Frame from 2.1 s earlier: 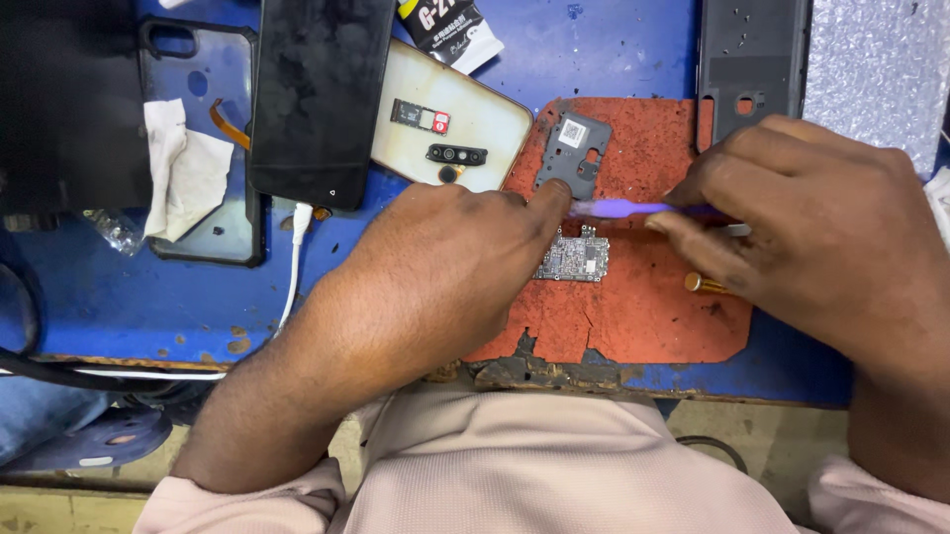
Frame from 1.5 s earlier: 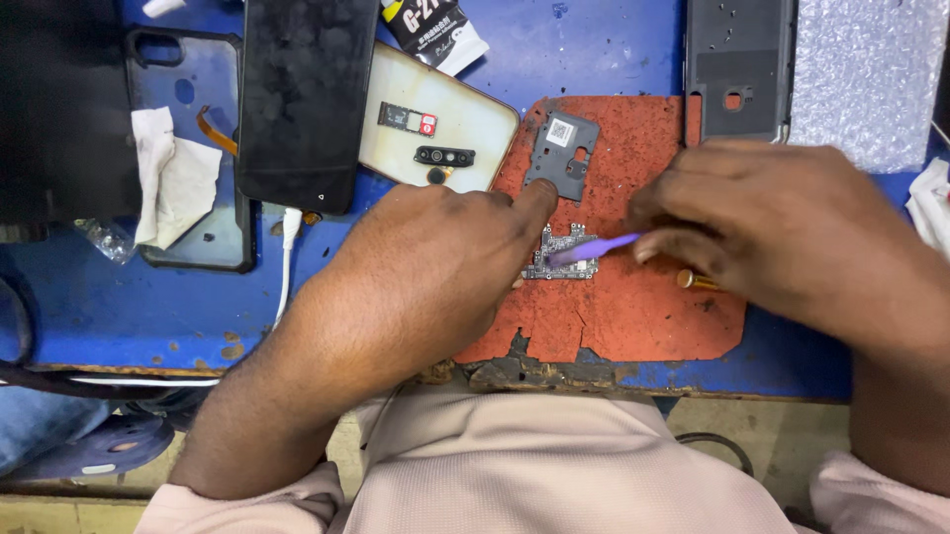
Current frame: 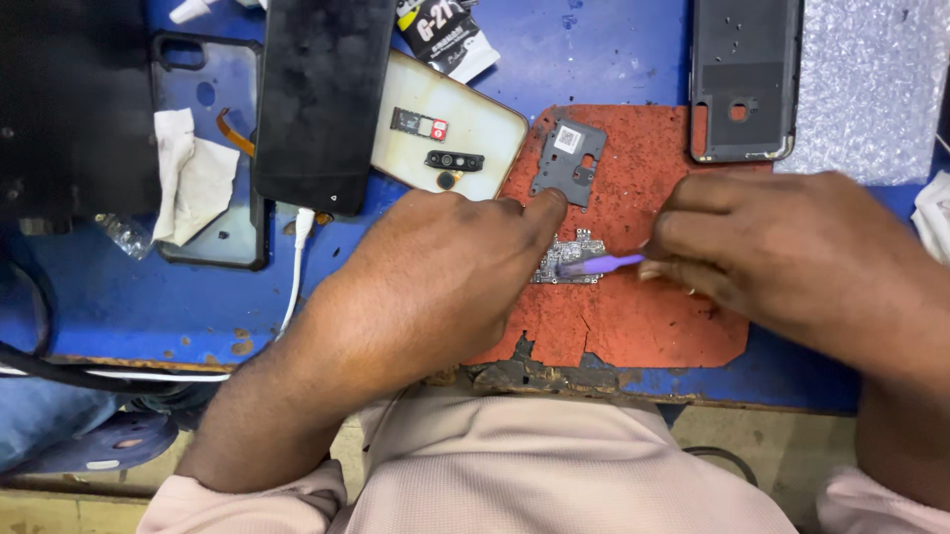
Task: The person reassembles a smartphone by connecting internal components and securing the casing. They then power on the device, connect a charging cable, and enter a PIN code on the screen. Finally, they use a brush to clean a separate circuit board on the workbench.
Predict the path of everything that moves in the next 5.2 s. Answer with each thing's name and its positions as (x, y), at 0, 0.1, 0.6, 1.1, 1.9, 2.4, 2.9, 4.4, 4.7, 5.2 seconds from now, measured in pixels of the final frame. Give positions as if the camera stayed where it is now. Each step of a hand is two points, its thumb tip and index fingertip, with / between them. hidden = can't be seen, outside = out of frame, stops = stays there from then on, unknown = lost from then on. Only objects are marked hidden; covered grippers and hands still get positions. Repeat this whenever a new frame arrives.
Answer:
purple toothbrush: (617, 261) (590, 268) (606, 269) (615, 269) (590, 263) (614, 260) (607, 251) (607, 246) (604, 245) (615, 246)
left hand: (496, 280)/(521, 225) (498, 275)/(523, 225) (498, 275)/(520, 226) (501, 271)/(523, 230) (491, 270)/(517, 223) (491, 269)/(516, 222) (499, 267)/(520, 223) (526, 257)/(537, 212) (528, 259)/(530, 224) (521, 258)/(530, 222)
right hand: (646, 286)/(660, 260) (627, 285)/(643, 262) (636, 290)/(650, 255) (630, 290)/(650, 256) (618, 288)/(637, 253) (634, 283)/(657, 249) (617, 273)/(639, 239) (645, 273)/(660, 241) (629, 270)/(644, 235) (641, 274)/(665, 244)

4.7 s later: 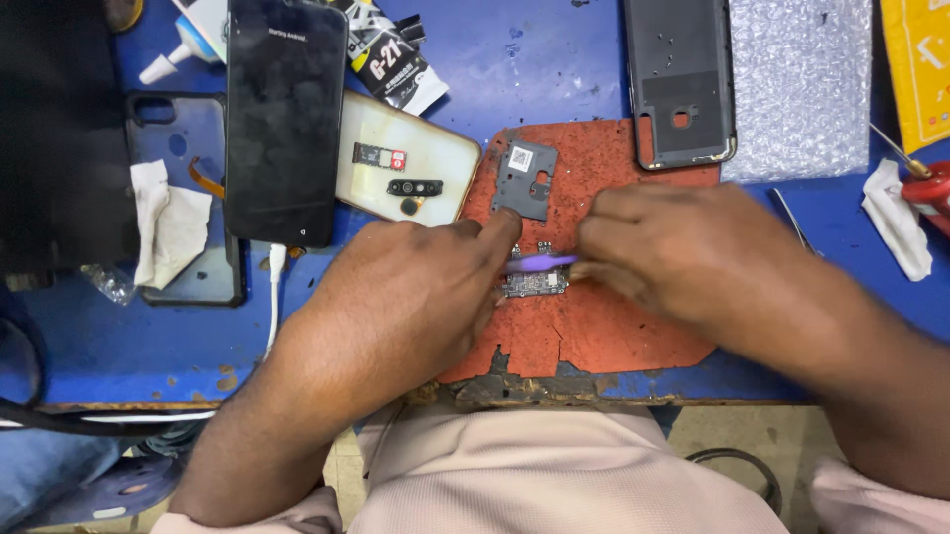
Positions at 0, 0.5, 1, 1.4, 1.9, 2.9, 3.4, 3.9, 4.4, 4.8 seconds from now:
purple toothbrush: (557, 261) (570, 261) (567, 260) (557, 259) (570, 258) (565, 257) (552, 263) (577, 253) (545, 274) (562, 270)
left hand: (486, 281)/(484, 247) (478, 280)/(483, 246) (479, 280)/(482, 250) (473, 284)/(487, 237) (467, 285)/(487, 230) (462, 284)/(488, 233) (455, 284)/(481, 240) (465, 282)/(480, 250) stops
right hand: (582, 283)/(594, 249) (597, 285)/(616, 255) (590, 280)/(605, 251) (587, 284)/(606, 256) (616, 270)/(612, 249) (601, 263)/(588, 244) (608, 252)/(584, 237) (613, 259)/(589, 239) (607, 264)/(580, 244) (613, 265)/(593, 245)

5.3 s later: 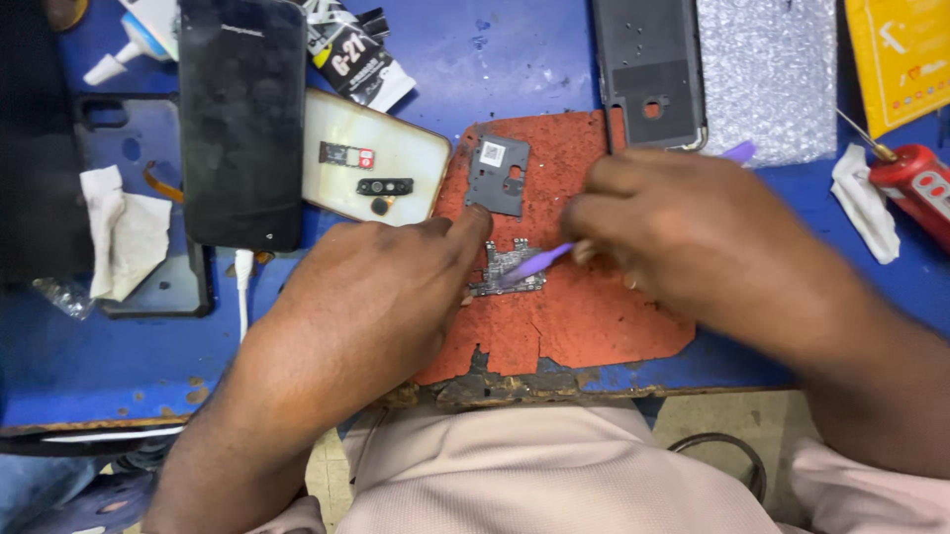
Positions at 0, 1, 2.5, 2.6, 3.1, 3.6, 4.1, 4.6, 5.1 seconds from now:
purple toothbrush: (555, 254) (562, 258) (534, 263) (558, 255) (538, 259) (543, 255) (551, 255) (527, 259) (553, 258)
left hand: (431, 282)/(451, 247) (427, 282)/(453, 236) (448, 286)/(463, 235) (455, 285)/(464, 231) (453, 281)/(465, 230) (451, 276)/(468, 224) (458, 277)/(459, 249) (449, 283)/(461, 233) (449, 283)/(462, 229)
right hand: (594, 266)/(575, 240) (599, 275)/(593, 251) (576, 279)/(591, 249) (587, 274)/(599, 248) (571, 274)/(585, 244) (582, 276)/(600, 248) (560, 271)/(581, 240) (565, 279)/(585, 247) (566, 278)/(583, 247)

